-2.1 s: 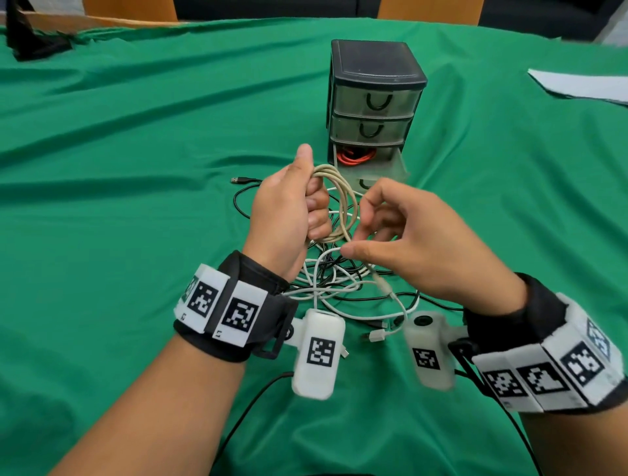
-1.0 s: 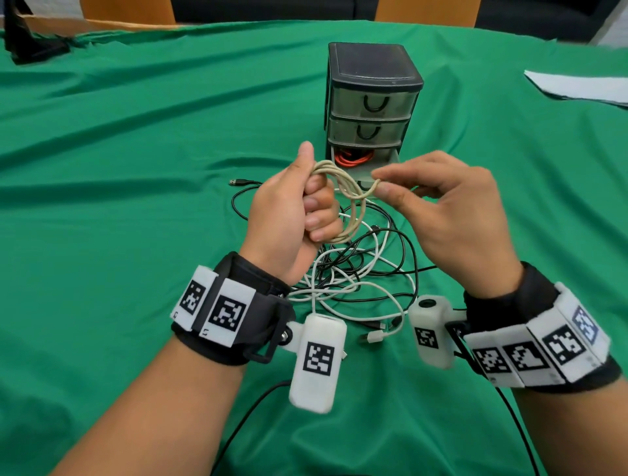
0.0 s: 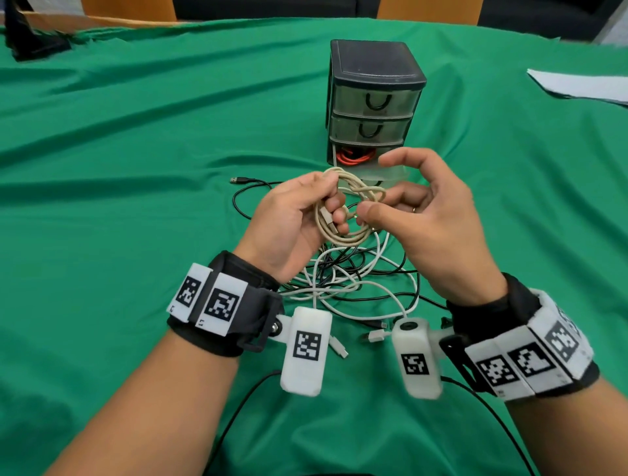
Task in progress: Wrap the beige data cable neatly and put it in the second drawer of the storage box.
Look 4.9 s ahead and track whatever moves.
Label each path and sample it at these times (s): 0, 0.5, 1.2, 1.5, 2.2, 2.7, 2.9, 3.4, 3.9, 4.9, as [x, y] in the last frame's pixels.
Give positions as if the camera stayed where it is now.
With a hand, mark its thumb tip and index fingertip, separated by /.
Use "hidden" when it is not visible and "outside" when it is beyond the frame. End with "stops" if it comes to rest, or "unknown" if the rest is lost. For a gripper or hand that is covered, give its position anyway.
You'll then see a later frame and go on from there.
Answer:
beige data cable: [346, 204] [352, 205] [364, 209] [360, 216] [359, 192] [389, 153] [381, 154] [376, 161] [362, 164] [361, 162]
left hand: [334, 178]/[332, 193] [339, 183]/[352, 183] [348, 187]/[364, 194] [349, 190]/[365, 197] [328, 159]/[346, 175] [344, 183]/[347, 148] [356, 195]/[362, 162] [365, 207]/[357, 174] stops
right hand: [357, 207]/[379, 164] [363, 206]/[397, 168] [377, 210]/[399, 169] [354, 233]/[365, 195] [388, 199]/[381, 195] [409, 157]/[408, 159] [397, 161]/[397, 162] [391, 160]/[392, 165] [375, 157]/[376, 165] [379, 164]/[383, 181]

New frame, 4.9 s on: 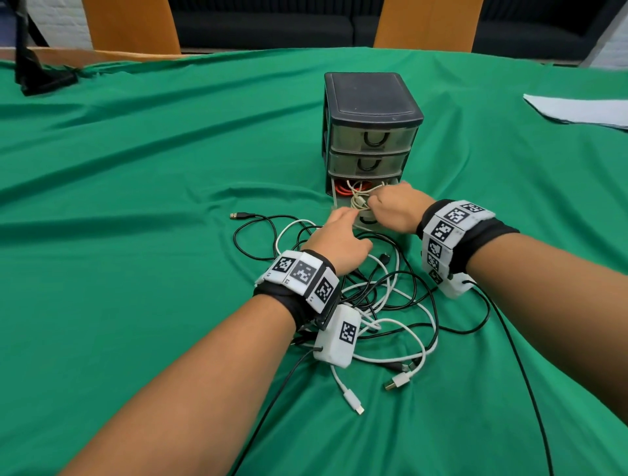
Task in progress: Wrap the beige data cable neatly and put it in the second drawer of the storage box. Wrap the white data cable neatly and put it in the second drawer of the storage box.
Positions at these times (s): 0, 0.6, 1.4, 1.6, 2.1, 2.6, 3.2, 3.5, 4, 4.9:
white data cable: [378, 307] [378, 307] [378, 307] [378, 307] [378, 307] [378, 307] [378, 307] [353, 324] [357, 285] [355, 266]
tangle of black and white cables: [371, 288] [371, 288] [371, 288] [371, 288] [371, 288] [371, 288] [371, 288] [371, 288] [357, 303] [360, 288]
left hand: [366, 241]/[359, 209] [366, 241]/[360, 209] [365, 239]/[359, 210] [365, 238]/[361, 211] [365, 234]/[361, 207] [366, 231]/[373, 212] [349, 251]/[355, 253] [353, 314]/[339, 306] [350, 287]/[338, 308] [334, 249]/[335, 297]
right hand: [380, 197]/[386, 214] [380, 198]/[375, 212] [368, 200]/[369, 197] [367, 194]/[373, 187] [365, 203]/[374, 196] [368, 196]/[374, 207] [402, 226]/[400, 228] [368, 330]/[365, 315] [374, 300]/[372, 290] [376, 252]/[358, 243]

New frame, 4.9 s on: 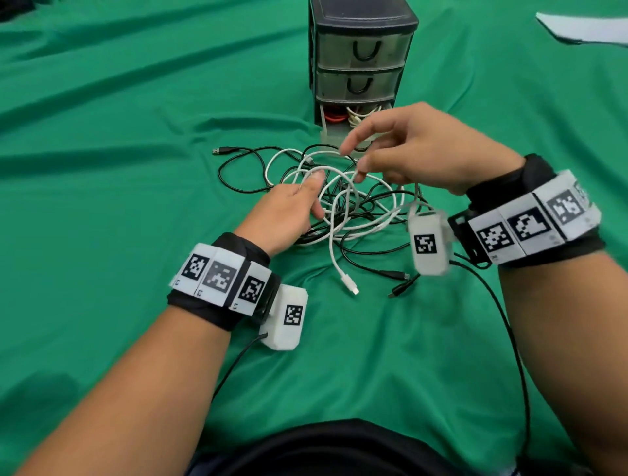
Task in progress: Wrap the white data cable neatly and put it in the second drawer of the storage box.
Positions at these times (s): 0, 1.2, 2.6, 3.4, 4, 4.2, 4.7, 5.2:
white data cable: [343, 186] [341, 191] [340, 182] [340, 174] [367, 132] [365, 116] [401, 84] [384, 44]
tangle of black and white cables: [348, 208] [343, 212] [388, 196] [388, 196] [388, 196] [398, 181] [375, 178] [371, 187]
left hand: [321, 166]/[323, 217] [313, 242]/[300, 218] [308, 202]/[279, 148] [384, 253]/[387, 245] [366, 135]/[362, 150] [369, 125]/[349, 154] [353, 185]/[352, 185] [338, 125]/[345, 133]
right hand: [363, 166]/[345, 155] [380, 167]/[361, 138] [378, 152]/[377, 132] [370, 142]/[365, 133] [379, 133]/[376, 154] [377, 118]/[376, 136] [495, 6]/[491, 19] [417, 92]/[441, 37]

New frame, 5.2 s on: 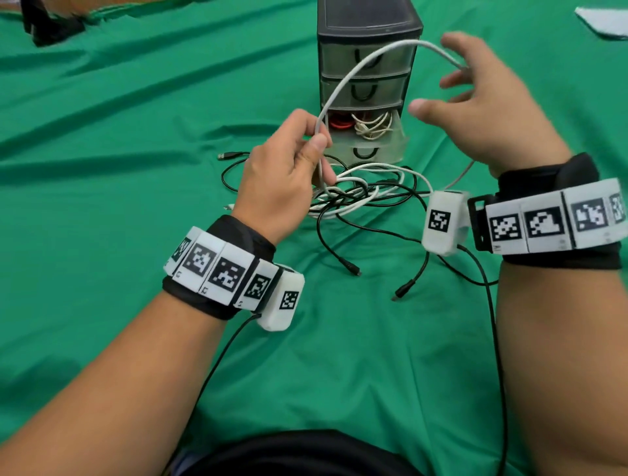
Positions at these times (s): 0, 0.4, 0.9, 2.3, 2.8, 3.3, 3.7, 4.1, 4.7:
white data cable: [378, 53] [368, 138] [338, 134] [342, 175] [378, 171] [432, 175] [406, 189] [375, 209] [340, 191]
tangle of black and white cables: [353, 195] [353, 195] [350, 200] [348, 214] [351, 201] [355, 208] [361, 213] [360, 222] [353, 227]
left hand: [321, 135]/[328, 143] [352, 155]/[348, 149] [320, 189]/[336, 185] [345, 225]/[346, 180] [342, 206]/[333, 159] [325, 163]/[338, 130] [338, 201]/[339, 200] [362, 228]/[351, 224] [334, 195]/[332, 199]
right hand: [407, 101]/[436, 44] [335, 161]/[326, 90] [342, 121]/[352, 123] [332, 173]/[341, 172] [385, 163]/[387, 157] [409, 148]/[415, 157] [391, 134]/[390, 136] [366, 192]/[369, 196] [340, 189]/[349, 190]

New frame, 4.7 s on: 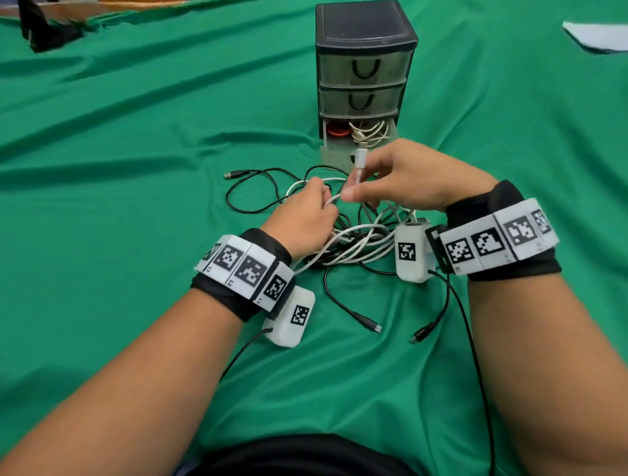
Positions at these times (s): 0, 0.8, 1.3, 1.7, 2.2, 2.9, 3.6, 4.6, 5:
white data cable: [339, 197] [336, 153] [332, 128] [351, 144] [354, 140] [347, 129] [359, 112] [382, 153] [371, 164]
tangle of black and white cables: [351, 233] [351, 221] [348, 211] [349, 216] [343, 224] stops
left hand: [332, 201]/[330, 206] [329, 193]/[322, 170] [325, 202]/[321, 159] [306, 219]/[325, 190] [297, 161]/[309, 179] [336, 180]/[329, 165] [319, 156]/[327, 142] [349, 186]/[355, 194] [356, 182]/[368, 174]
right hand: [338, 196]/[347, 197] [358, 196]/[353, 194] [373, 186]/[334, 137] [405, 170]/[365, 128] [426, 147]/[401, 125] [383, 107]/[366, 110] [438, 104]/[410, 52] [432, 127]/[411, 141] [398, 139]/[352, 132]

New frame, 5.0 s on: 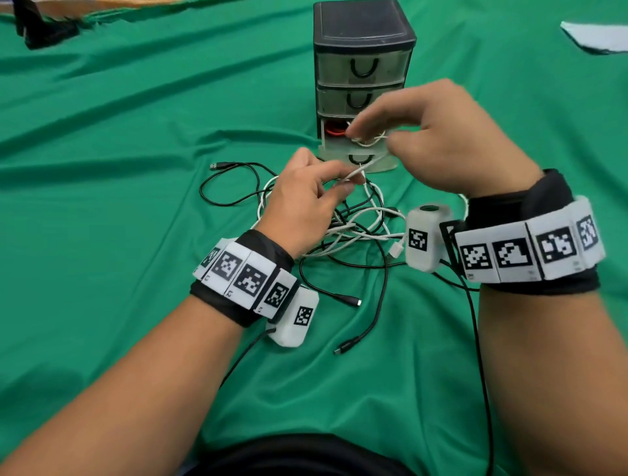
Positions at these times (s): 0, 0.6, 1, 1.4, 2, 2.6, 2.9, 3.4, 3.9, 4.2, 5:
white data cable: [368, 164] [344, 195] [352, 155] [332, 171] [334, 156] [339, 147] [355, 152] [368, 109] [336, 88] [328, 156] [286, 128]
tangle of black and white cables: [343, 223] [349, 227] [338, 220] [340, 216] [335, 213] [335, 224] [333, 238] stops
left hand: [354, 182]/[366, 174] [357, 213]/[360, 214] [358, 190]/[359, 203] [356, 187]/[372, 205] [325, 167]/[333, 186] [316, 137]/[326, 146] [340, 151]/[352, 148] [341, 186]/[342, 206] [312, 151]/[322, 172] [329, 167]/[326, 209] [290, 113]/[320, 156]
right hand: [395, 139]/[349, 132] [342, 175]/[359, 183] [356, 114]/[364, 129] [324, 147]/[336, 154] [336, 211]/[331, 192] [337, 216]/[350, 212] [332, 198]/[333, 175] [426, 60]/[413, 77] [382, 96]/[419, 89] [319, 118]/[309, 109] [325, 128]/[317, 129]

